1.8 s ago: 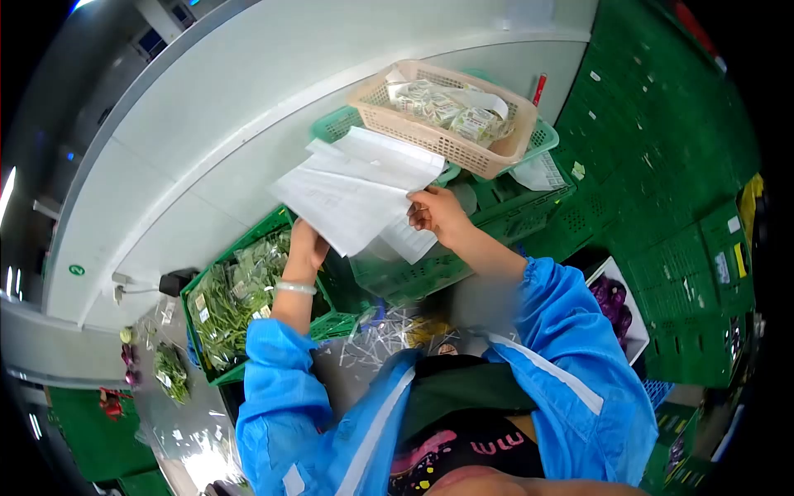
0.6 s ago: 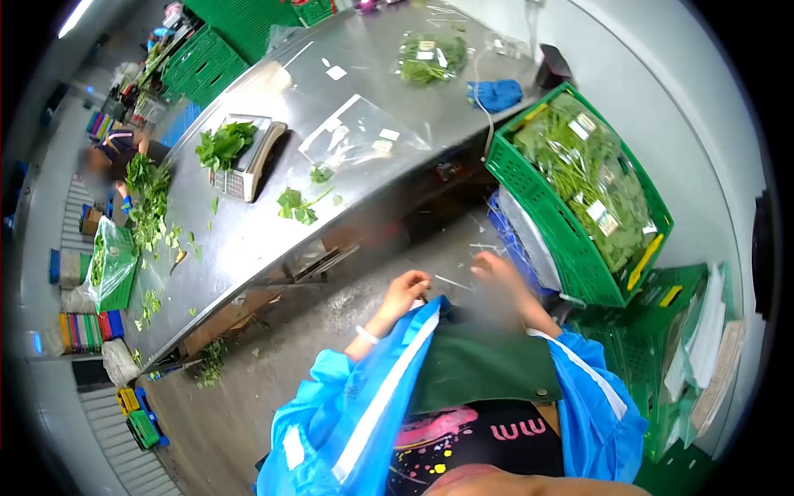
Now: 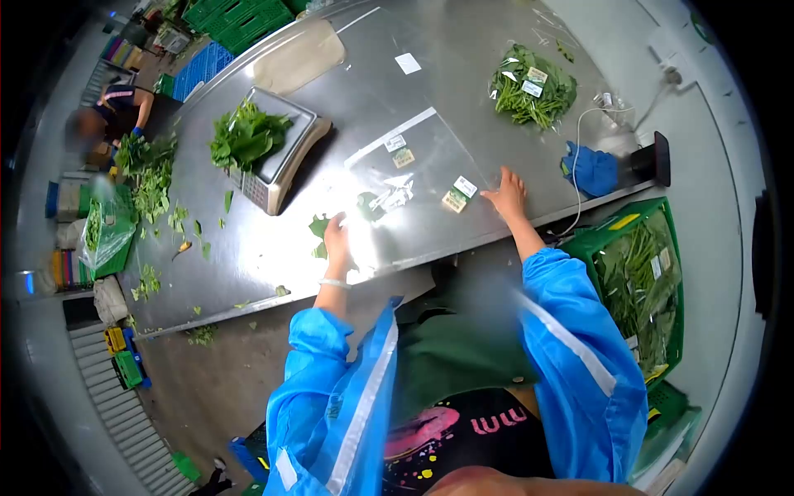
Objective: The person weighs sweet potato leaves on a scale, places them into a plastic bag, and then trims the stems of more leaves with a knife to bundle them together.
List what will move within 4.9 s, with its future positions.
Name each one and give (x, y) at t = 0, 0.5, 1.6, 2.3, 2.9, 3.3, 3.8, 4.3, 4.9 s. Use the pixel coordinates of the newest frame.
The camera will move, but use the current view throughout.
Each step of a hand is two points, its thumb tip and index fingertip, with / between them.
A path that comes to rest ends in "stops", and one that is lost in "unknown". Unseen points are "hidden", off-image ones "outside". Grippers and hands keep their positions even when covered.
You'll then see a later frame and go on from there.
clear labeled plastic bag: (399, 171) (412, 157) (408, 157) (388, 149) (347, 82) (310, 47) (419, 95) (403, 116) (417, 131)
clear labeled plastic bag: (453, 205) (458, 188) (452, 203) (430, 187) hidden hidden hidden hidden hidden
clear labeled plastic bag: (385, 60) (385, 60) (385, 60) (385, 60) (385, 60) (386, 45) (418, 17) (413, 91) (432, 86)
left hand: (347, 223)/(343, 215) (371, 159)/(362, 158) (377, 164)/(379, 162) (370, 151)/(365, 146) (303, 85)/(304, 81) (260, 50)/(265, 45) (404, 146)/(413, 137) (394, 171)/(403, 162) (393, 187)/(402, 174)
right hand: (486, 192)/(503, 170) (493, 177)/(502, 164) (507, 215)/(505, 211) (399, 115)/(389, 107) (391, 96)/(391, 82) (407, 74)/(409, 76) (466, 25)/(461, 23) (441, 137)/(441, 136) (378, 36)/(378, 39)

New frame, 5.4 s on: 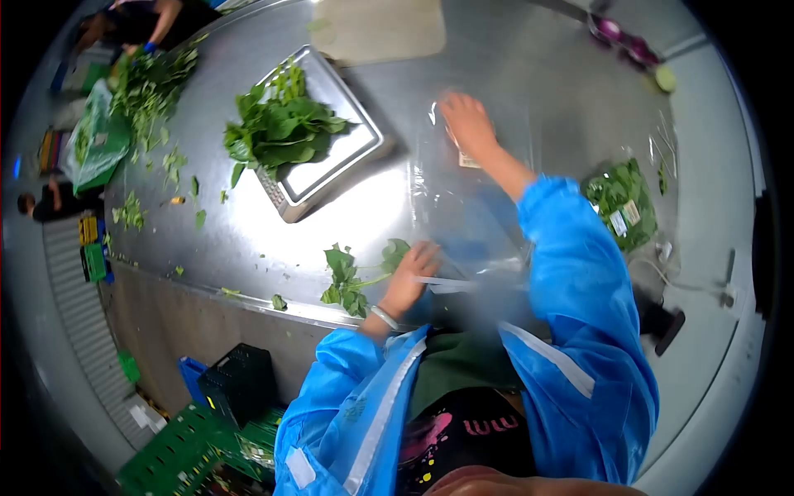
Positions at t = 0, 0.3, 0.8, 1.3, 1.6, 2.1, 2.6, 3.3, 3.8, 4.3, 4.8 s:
clear labeled plastic bag: (465, 205) (464, 195) (521, 144) (516, 206) (482, 187) stops
clear labeled plastic bag: (478, 198) (480, 197) (559, 156) (534, 220) (496, 205) stops
digital weighing scale: (316, 134) (316, 134) (316, 134) (316, 134) (304, 138) (332, 134) stops
bunch of sweet potato leaves: (280, 124) (280, 124) (280, 124) (280, 124) (280, 124) (280, 124) (299, 124) (291, 45) (318, 100) stops
left hand: (430, 275)/(440, 262) (457, 278)/(465, 265) (408, 291)/(418, 273) (291, 221)/(288, 211) (287, 220)/(287, 214) (272, 190)/(274, 182) (257, 96)/(257, 70) (257, 81)/(254, 70) (272, 161)/(243, 123) (246, 350)/(254, 342) (197, 364)/(200, 362)
right hand: (445, 121)/(446, 107) (429, 227)/(452, 232) (588, 200)/(581, 200) (531, 253)/(534, 246) (493, 280)/(512, 265) (391, 231)/(400, 207) (415, 238)/(431, 216) (356, 231)/(357, 217) (318, 274)/(314, 260) (268, 305)/(268, 302) (195, 296)/(191, 289)

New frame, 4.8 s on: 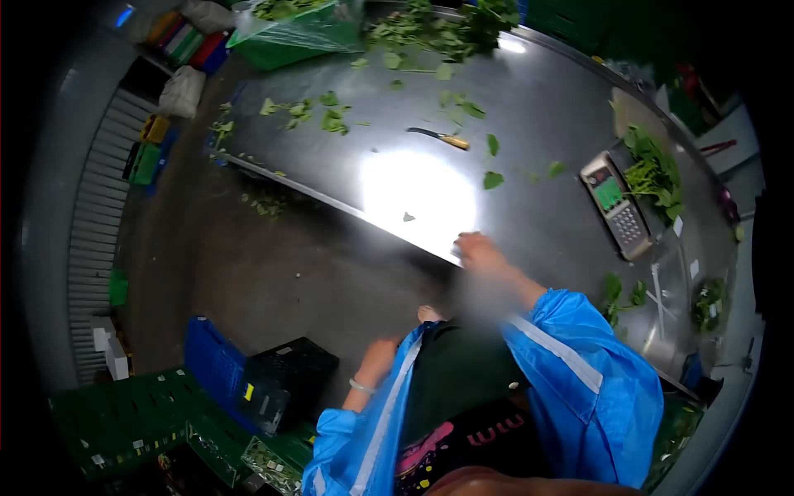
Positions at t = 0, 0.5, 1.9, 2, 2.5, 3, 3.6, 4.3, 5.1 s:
curved knife with wooden handle: (440, 136) (438, 137) (360, 152) (353, 142) hidden hidden hidden hidden (263, 83)
bunch of sweet potato leaves: hidden hidden hidden hidden hidden (305, 37) (283, 28) (262, 11) (220, 63)
left hand: (406, 353)/(403, 351) (310, 270)/(315, 263) (282, 15)/(282, 8) (293, 21)/(294, 17) (272, 42)/(275, 37) (287, 34)/(303, 15) (274, 25)/(282, 9) outside (205, 35)/(226, 30)
right hand: (466, 258)/(459, 248) (450, 152)/(452, 139) (344, 152)/(355, 143) (340, 138)/(347, 127) (292, 46)/(293, 38) (293, 38)/(304, 19) (273, 14)/(275, 2) (266, 55)/(267, 48) (219, 51)/(232, 24)

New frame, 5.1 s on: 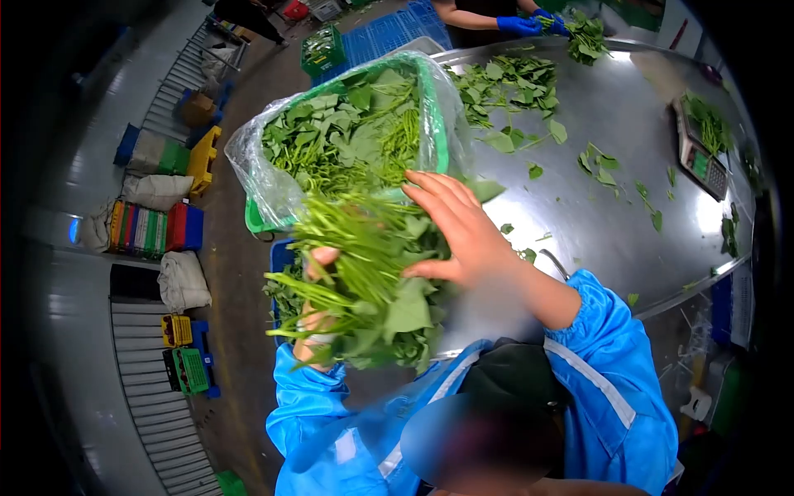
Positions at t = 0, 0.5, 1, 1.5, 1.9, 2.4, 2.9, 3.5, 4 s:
curved knife with wooden handle: (555, 263) (555, 263) (555, 263) (555, 263) (556, 270) (557, 269) (562, 275) (568, 282) (568, 282)
bunch of sweet potato leaves: (366, 275) (449, 326) (463, 332) (457, 331) (446, 313) (394, 302) stops
left hand: (344, 240)/(357, 203) (441, 284)/(453, 280) (453, 284)/(466, 283) (452, 296)/(466, 289) (410, 280)/(434, 278) (423, 327)/(423, 294) (341, 204)/(339, 196) (398, 148)/(395, 119) (382, 126)/(375, 107)
right hand: (415, 265)/(414, 187) (460, 324)/(453, 278) (458, 319)/(465, 283) (462, 330)/(472, 278) (555, 280)/(559, 269) (561, 289)/(562, 268) (454, 191)/(420, 177) (451, 135)/(442, 128) (405, 125)/(391, 112)

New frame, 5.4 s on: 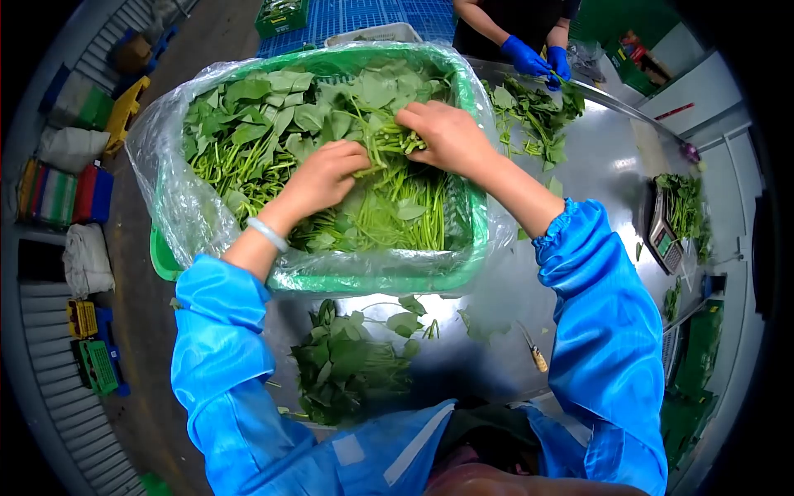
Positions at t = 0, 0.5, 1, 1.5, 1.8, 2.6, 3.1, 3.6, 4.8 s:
curved knife with wooden handle: (533, 350) (533, 350) (533, 350) (533, 350) (533, 350) (533, 350) (533, 350) (533, 350) (535, 396)
bunch of sweet potato leaves: (378, 124) (378, 127) (372, 100) (385, 56) (547, 17) (561, 416) (539, 435) (487, 464) (506, 433)
left hand: (352, 176)/(365, 166) (396, 163)/(390, 146) (335, 118)/(336, 106) (367, 182)/(379, 175) (334, 124)/(331, 127) (566, 412)/(555, 401) (533, 461)/(556, 421) (504, 459)/(515, 424) (533, 419)/(528, 403)
right hand: (414, 151)/(404, 121) (420, 160)/(403, 114) (396, 102)/(403, 71) (449, 25)/(466, 2) (642, 24)/(638, 19) (598, 409)/(600, 384) (560, 426)/(564, 402) (518, 452)/(510, 430) (553, 399)/(554, 396)

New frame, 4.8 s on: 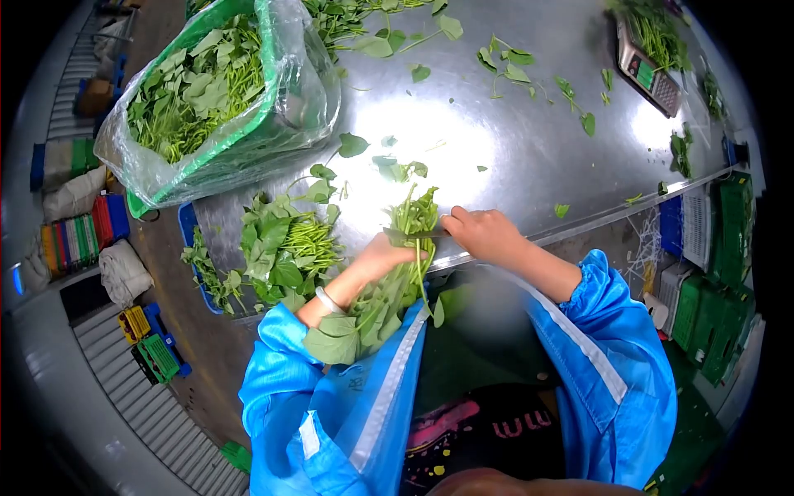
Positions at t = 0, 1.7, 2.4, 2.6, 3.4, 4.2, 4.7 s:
curved knife with wooden handle: (440, 232) (512, 206) (512, 206) (512, 206) (512, 206) hidden hidden
bunch of sweet potato leaves: (391, 275) (437, 215) (502, 104) (496, 112) stops
loose leafy sprig: hidden hidden hidden (424, 112) (378, 151) stops
left hand: (424, 256)/(426, 238) (423, 222)/(421, 199) (500, 110)/(520, 97) (464, 132)/(470, 128) (522, 187)/(524, 177) (470, 158)/(476, 159) (445, 212)/(440, 198)
right hand: (461, 232)/(455, 225) (475, 227)/(477, 191) (565, 129)/(572, 102) (576, 152)/(578, 139) (562, 136)/(561, 135) (535, 161)/(527, 165) (485, 174)/(479, 175)

